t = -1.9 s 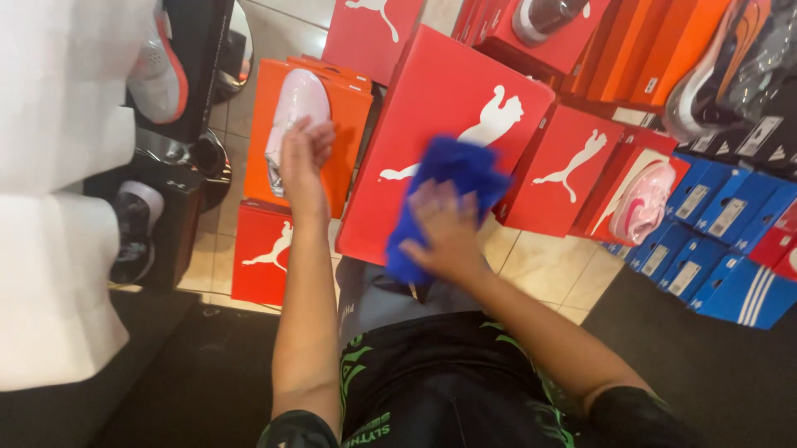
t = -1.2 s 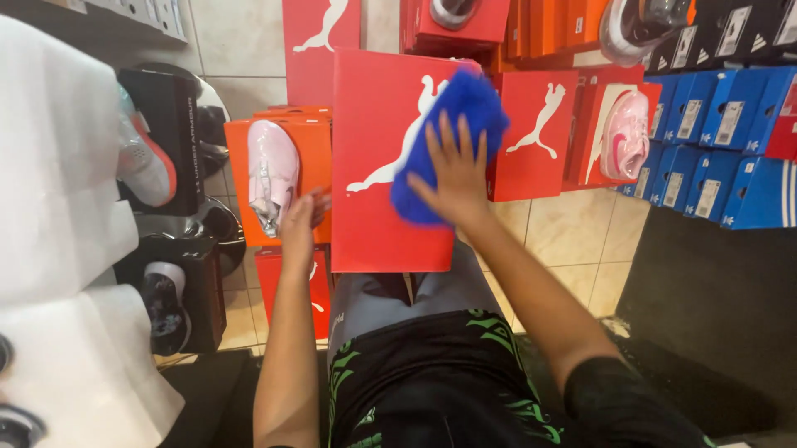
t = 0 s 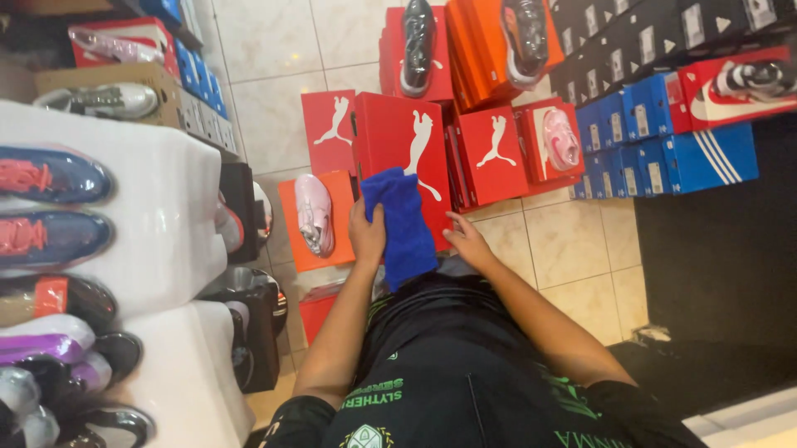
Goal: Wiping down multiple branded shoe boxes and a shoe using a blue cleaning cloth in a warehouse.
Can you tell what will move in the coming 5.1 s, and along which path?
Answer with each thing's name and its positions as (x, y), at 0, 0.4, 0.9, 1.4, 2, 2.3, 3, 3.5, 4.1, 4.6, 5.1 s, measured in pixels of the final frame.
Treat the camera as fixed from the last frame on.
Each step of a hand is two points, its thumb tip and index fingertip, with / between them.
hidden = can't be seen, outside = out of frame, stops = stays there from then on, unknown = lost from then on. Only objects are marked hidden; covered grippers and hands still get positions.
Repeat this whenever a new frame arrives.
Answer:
blue cleaning cloth: (401, 227) (475, 200) (506, 195) (485, 178) (472, 182) (483, 172) (504, 191) (508, 169) (509, 179) (498, 134) (499, 186)
red Puma shoe box: (405, 168) (419, 179) (443, 176) stops
left hand: (379, 205)/(370, 190) (452, 192)/(456, 182) (479, 178)/(464, 171) (517, 198)/(511, 169) (490, 202)/(491, 170) (503, 204)/(504, 162) (514, 231)/(533, 191) (532, 202)/(535, 159) (531, 210)/(536, 169) (528, 142)/(521, 107) (516, 216)/(526, 180)
right hand: (444, 232)/(446, 212) (512, 189)/(487, 182) (548, 172)/(523, 172) (522, 191)/(519, 160) (529, 201)/(519, 163) (533, 200)/(528, 162) (528, 208)/(518, 174) (531, 207)/(519, 172) (527, 209)/(518, 174) (529, 210)/(521, 176) (530, 209)/(518, 170)

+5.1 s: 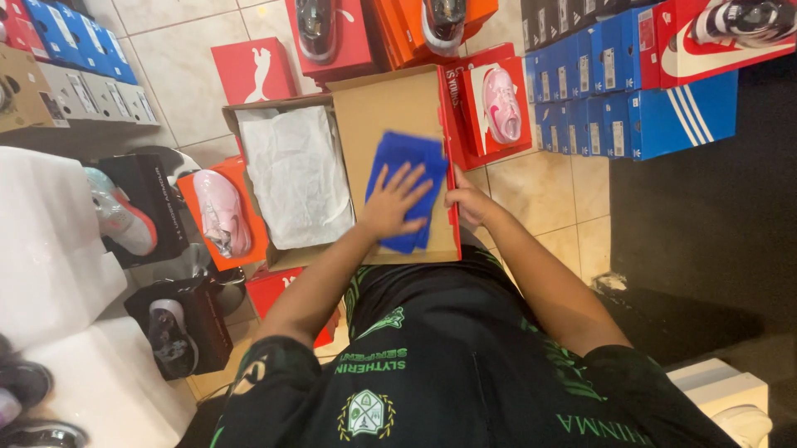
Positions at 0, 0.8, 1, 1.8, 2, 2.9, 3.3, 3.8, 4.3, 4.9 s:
blue cleaning cloth: (406, 189) (370, 153) (375, 142) (290, 324) (305, 338) (329, 273) (330, 375) (313, 418) (303, 382) (316, 371)
red Puma shoe box: (345, 171) (344, 177) (348, 177) (281, 201) (269, 196) (293, 190) (288, 302) (286, 362) (276, 334) (276, 328)
left hand: (427, 222)/(434, 182) (403, 168)/(391, 131) (410, 147)/(389, 113) (259, 315)/(261, 309) (283, 313)/(285, 306) (278, 268)/(293, 260) (278, 369)/(290, 353) (282, 407)/(294, 402) (278, 372)/(289, 373) (293, 367)/(302, 366)
right hand: (447, 207)/(437, 159) (451, 206)/(437, 161) (448, 206)/(436, 162) (303, 238)/(325, 170) (266, 235)/(277, 173) (303, 123)/(297, 108) (296, 239)/(284, 205) (294, 315)/(288, 295) (285, 299)/(275, 283) (248, 319)/(258, 290)

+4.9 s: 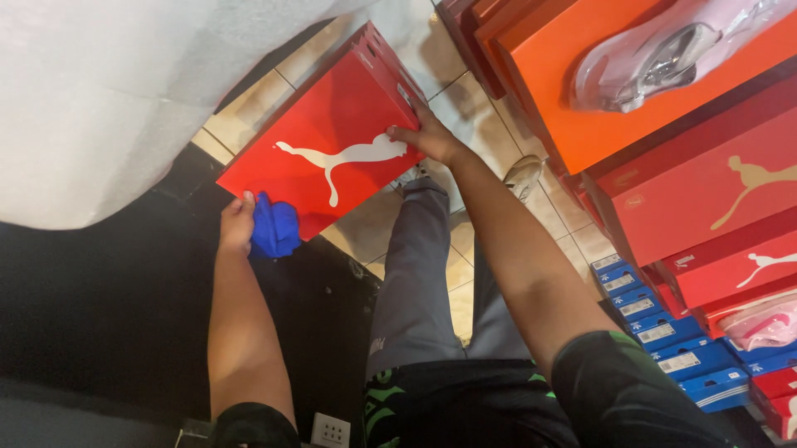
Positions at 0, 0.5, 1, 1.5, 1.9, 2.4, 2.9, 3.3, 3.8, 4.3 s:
blue cleaning cloth: (275, 227) (278, 229) (310, 268) (578, 403) outside outside (728, 444) outside outside outside
red Puma shoe box: (326, 152) (330, 149) (340, 160) stops
left hand: (254, 189)/(259, 195) (258, 193)/(258, 198) (272, 235)/(279, 232) (589, 390)/(579, 345) outside outside (722, 433)/(718, 423) outside outside outside
right hand: (364, 132)/(393, 98) (383, 129)/(406, 91) (444, 190)/(455, 163) (617, 389)/(617, 339) (661, 428)/(685, 397) outside outside outside outside outside

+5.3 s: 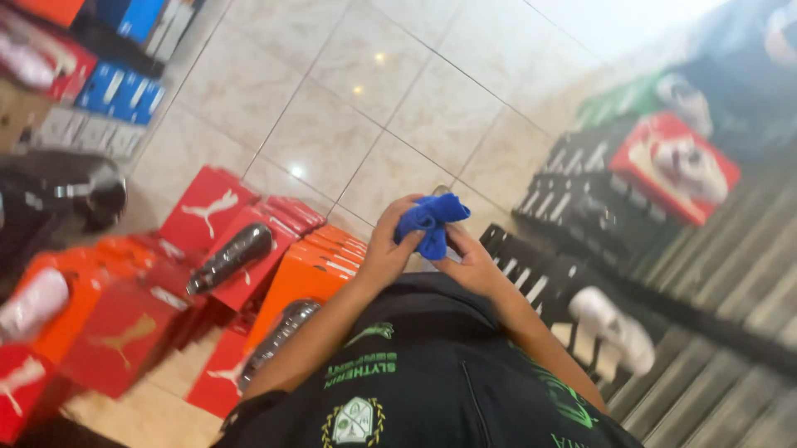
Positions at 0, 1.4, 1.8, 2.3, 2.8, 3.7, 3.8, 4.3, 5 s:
blue cleaning cloth: (431, 223) (207, 179) (216, 163) (208, 199) (246, 206) (77, 338) (79, 373) (109, 387) (154, 264)
red Puma shoe box: (208, 209) (208, 209) (208, 209) (213, 195) (223, 172) (45, 262) (51, 297) (100, 351) (94, 354)
left hand: (425, 231)/(423, 209) (183, 189)/(212, 183) (208, 175)/(225, 169) (198, 200)/(204, 216) (233, 193)/(243, 207) (18, 329)/(56, 342) (26, 361)/(59, 378) (83, 375)/(66, 388) (117, 309)/(121, 319)
right hand: (428, 258)/(427, 229) (219, 134)/(226, 137) (245, 147)/(251, 144) (224, 164)/(233, 161) (207, 144)/(223, 150) (28, 193)/(53, 195) (29, 234)/(56, 230) (97, 293)/(116, 290) (140, 260)/(167, 274)

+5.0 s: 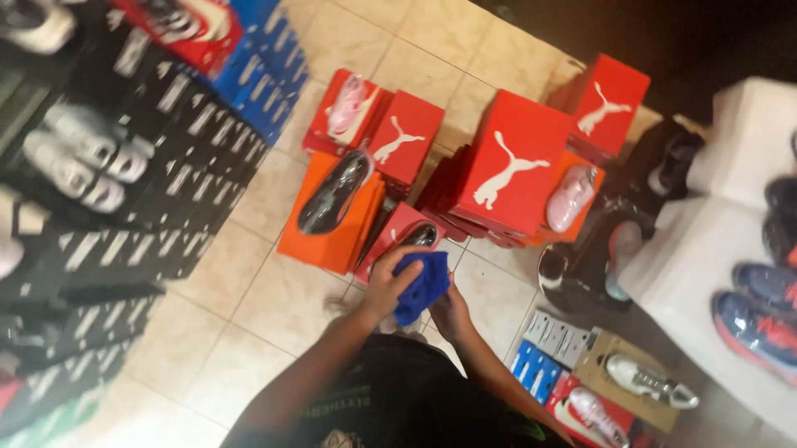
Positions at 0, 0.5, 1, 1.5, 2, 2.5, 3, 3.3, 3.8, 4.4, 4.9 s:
blue cleaning cloth: (421, 284) (232, 288) (85, 228) (106, 91) (218, 25) outside outside outside outside outside (528, 58)
left hand: (420, 265)/(423, 250) (166, 284)/(179, 260) (50, 217)/(63, 187) (83, 88)/(77, 53) (207, 2)/outside outside outside outside outside outside (549, 57)/(555, 74)
right hand: (450, 273)/(434, 257) (268, 337)/(255, 293) (97, 250)/(111, 217) (129, 111)/(142, 91) (225, 38)/(240, 32) (321, 17)/(337, 17) outside outside outside/(435, 25) outside (526, 47)/(515, 77)

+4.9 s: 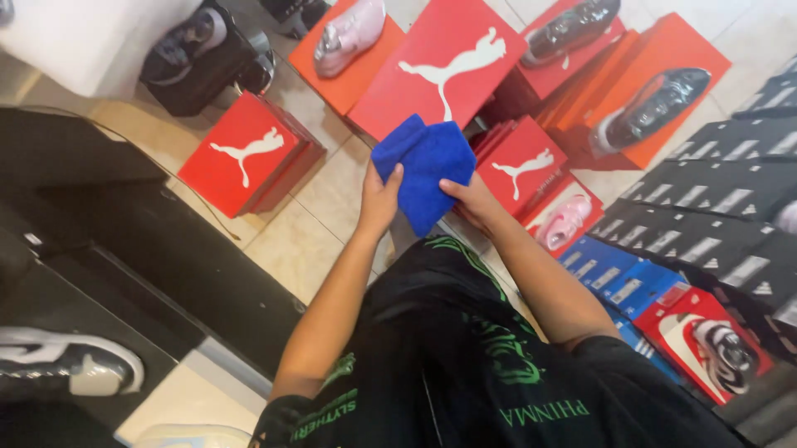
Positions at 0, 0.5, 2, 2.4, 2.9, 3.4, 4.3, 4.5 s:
blue cleaning cloth: (423, 168) (457, 99) (422, 18) outside (452, 8) outside (486, 26) (428, 44)
left hand: (397, 162)/(389, 142) (445, 128)/(441, 107) (383, 132)/(372, 92) stops
right hand: (433, 176)/(440, 154) (457, 125)/(434, 113) (407, 45)/(407, 10) (414, 20)/outside (419, 45)/(427, 7) (409, 26)/outside (450, 57)/(462, 20) (404, 75)/(408, 35)

